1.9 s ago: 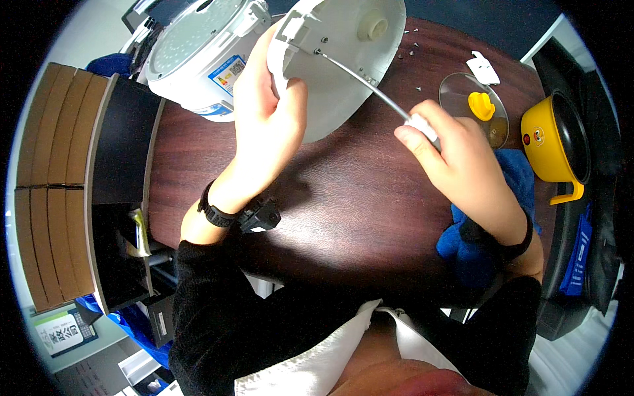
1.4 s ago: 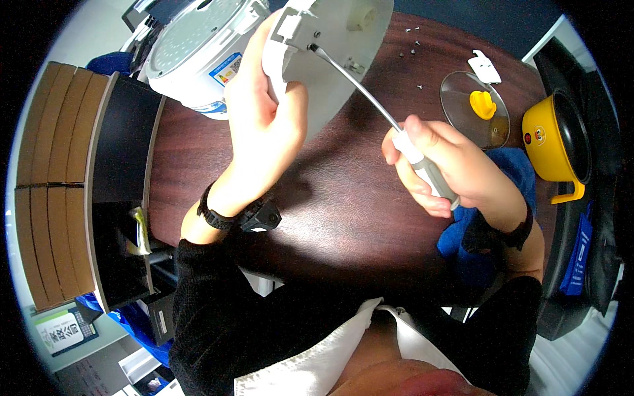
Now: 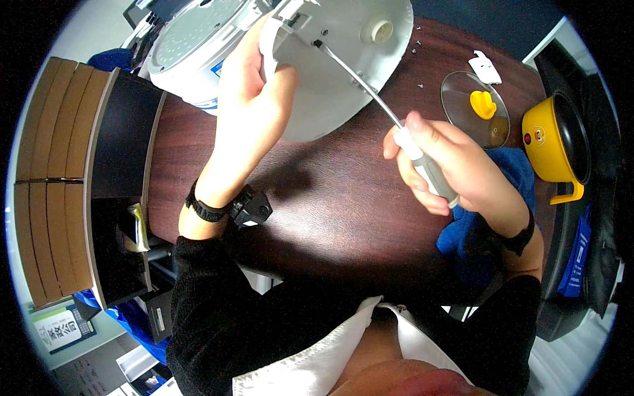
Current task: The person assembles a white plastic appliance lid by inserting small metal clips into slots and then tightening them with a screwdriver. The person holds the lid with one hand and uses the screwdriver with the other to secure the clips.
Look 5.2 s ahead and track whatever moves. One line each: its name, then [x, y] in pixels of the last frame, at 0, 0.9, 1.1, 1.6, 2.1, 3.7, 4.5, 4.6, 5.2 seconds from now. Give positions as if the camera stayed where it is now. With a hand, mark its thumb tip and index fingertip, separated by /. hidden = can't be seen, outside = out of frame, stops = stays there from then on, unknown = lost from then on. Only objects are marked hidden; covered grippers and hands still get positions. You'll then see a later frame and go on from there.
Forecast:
white plastic appliance lid: [337, 64] [332, 58] [336, 68] [328, 82] [325, 81] [329, 82] [325, 77] [326, 78] [327, 87]
gray and white screwdriver: [399, 127] [396, 134] [396, 111] [414, 97] [423, 89] [410, 109] [402, 94] [406, 92] [414, 102]
left hand: [287, 72]/[295, 30] [284, 78]/[289, 39] [291, 64]/[290, 19] [295, 59]/[298, 28] [287, 59]/[291, 23] [300, 88]/[311, 23] [264, 75]/[267, 15] [266, 76]/[270, 16] [296, 83]/[308, 30]
right hand: [407, 118]/[397, 156] [406, 115]/[391, 175] [406, 119]/[407, 141] [439, 119]/[448, 97] [445, 119]/[454, 97] [421, 137]/[430, 135] [424, 114]/[421, 115] [426, 113]/[426, 110] [429, 123]/[441, 116]

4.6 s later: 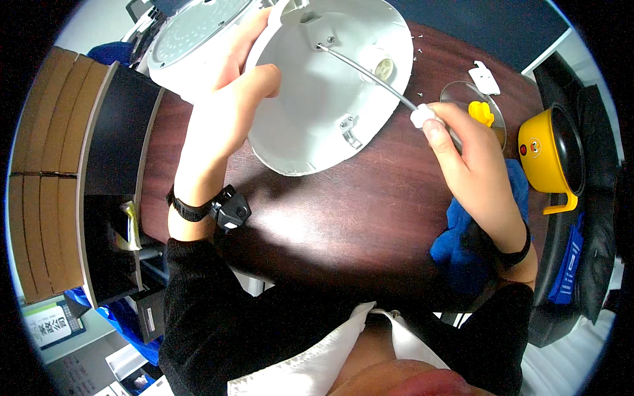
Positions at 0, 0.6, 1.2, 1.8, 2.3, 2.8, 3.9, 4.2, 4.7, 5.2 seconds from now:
gray and white screwdriver: [407, 103] [415, 113] [394, 139] [407, 115] [409, 113] [410, 109] [411, 104] [405, 116] [407, 118] [402, 121]
left hand: [268, 80]/[275, 18] [297, 89]/[313, 34] [295, 86]/[305, 31] [288, 71]/[290, 29] [293, 69]/[302, 26] [296, 67]/[311, 23] [294, 83]/[316, 24] [287, 86]/[297, 25] [292, 81]/[297, 24] [300, 83]/[303, 27]
right hand: [426, 125]/[426, 121] [428, 135]/[441, 128] [411, 134]/[392, 173] [412, 140]/[438, 132] [421, 136]/[441, 133] [423, 137]/[442, 126] [427, 127]/[436, 122] [423, 122]/[420, 156] [423, 129]/[422, 156] [411, 139]/[423, 148]

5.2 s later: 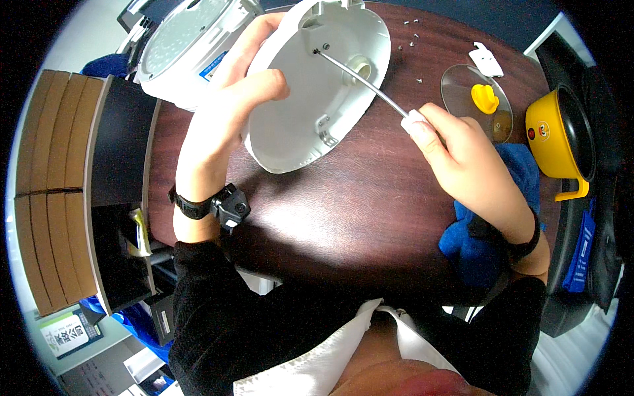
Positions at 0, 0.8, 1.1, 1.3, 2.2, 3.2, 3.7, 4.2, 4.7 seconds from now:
white plastic appliance lid: [317, 84] [320, 72] [324, 61] [322, 52] [325, 80] [316, 60] [321, 66] [326, 77] [327, 72]
gray and white screwdriver: [399, 110] [382, 130] [386, 136] [387, 137] [428, 90] [387, 141] [401, 109] [413, 102] [396, 127]
left hand: [283, 80]/[285, 21] [289, 95]/[281, 18] [294, 104]/[277, 18] [299, 103]/[278, 16] [273, 92]/[285, 17] [292, 110]/[258, 26] [269, 91]/[262, 12] [271, 90]/[279, 16] [275, 108]/[268, 21]
right hand: [410, 128]/[424, 137] [392, 142]/[385, 173] [405, 141]/[384, 187] [407, 136]/[389, 190] [443, 120]/[464, 100] [405, 139]/[400, 199] [410, 126]/[422, 152] [422, 128]/[447, 136] [405, 136]/[413, 182]

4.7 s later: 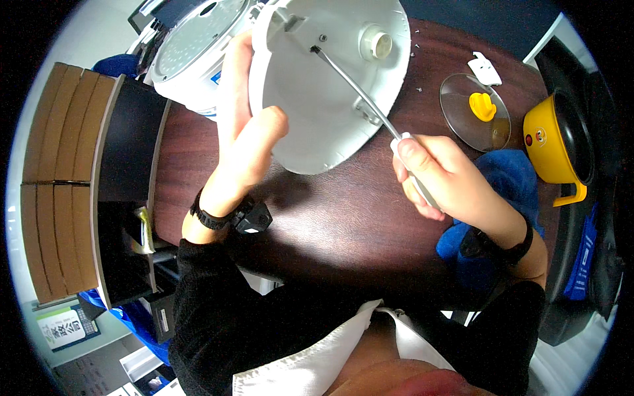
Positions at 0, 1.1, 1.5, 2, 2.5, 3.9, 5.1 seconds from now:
white plastic appliance lid: [328, 80] [325, 89] [326, 92] [324, 96] [323, 89] [325, 72] [314, 74]
gray and white screwdriver: [392, 132] [405, 104] [399, 115] [396, 130] [406, 98] [386, 125] [417, 97]
left hand: [281, 112]/[276, 33] [288, 88]/[302, 28] [293, 92]/[296, 33] [294, 105]/[285, 42] [278, 88]/[282, 34] [283, 108]/[262, 36] [281, 63]/[284, 22]
right hand: [400, 140]/[408, 184] [421, 129]/[430, 119] [408, 143]/[423, 132] [399, 153]/[414, 164] [421, 124]/[428, 103] [400, 137]/[390, 166] [440, 109]/[451, 99]

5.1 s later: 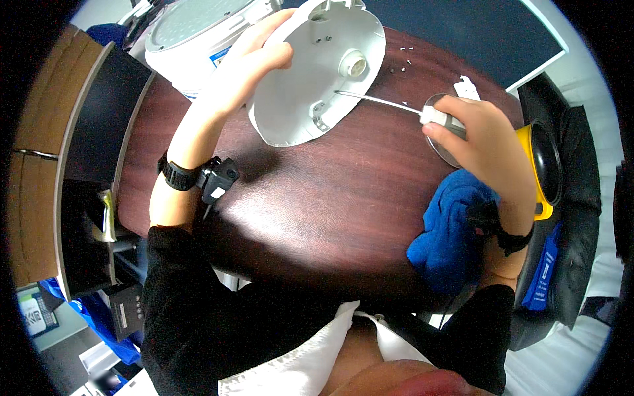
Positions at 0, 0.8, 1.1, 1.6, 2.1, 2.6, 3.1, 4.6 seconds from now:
white plastic appliance lid: [317, 71] [312, 69] [312, 69] [311, 69] [314, 67] [310, 48] [307, 56] [298, 53]
gray and white screwdriver: [411, 109] [408, 75] [403, 76] [402, 76] [395, 105] [388, 82] [389, 79] [388, 77]
left hand: [290, 53]/[297, 15] [293, 45]/[299, 14] [289, 44]/[293, 14] [295, 49]/[295, 15] [291, 57]/[303, 14] [259, 58]/[254, 6] [271, 39]/[280, 5] [246, 59]/[245, 11]
right hand: [432, 123]/[442, 115] [424, 97]/[437, 95] [420, 99]/[432, 96] [418, 96]/[432, 95] [396, 112]/[400, 136] [401, 70]/[379, 109] [390, 90]/[400, 102] [394, 85]/[394, 110]

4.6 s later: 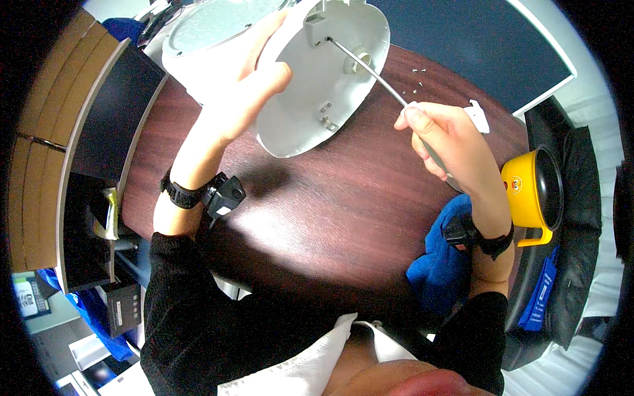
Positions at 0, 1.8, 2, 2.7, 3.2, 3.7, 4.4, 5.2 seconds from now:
white plastic appliance lid: [319, 72] [323, 64] [322, 66] [320, 86] [325, 90] [324, 80] [320, 60] [330, 73]
gray and white screwdriver: [404, 104] [397, 100] [406, 97] [399, 100] [407, 101] [399, 98] [389, 107] [412, 96]
left hand: [268, 75]/[269, 23] [282, 61]/[287, 13] [280, 52]/[288, 15] [295, 60]/[302, 36] [303, 68]/[305, 33] [288, 67]/[294, 23] [271, 77]/[269, 9] [280, 71]/[286, 16]
right hand: [409, 113]/[407, 136] [412, 102]/[402, 134] [419, 101]/[412, 121] [409, 114]/[415, 111] [417, 118]/[426, 111] [408, 113]/[413, 112] [400, 110]/[376, 123] [420, 121]/[429, 105]

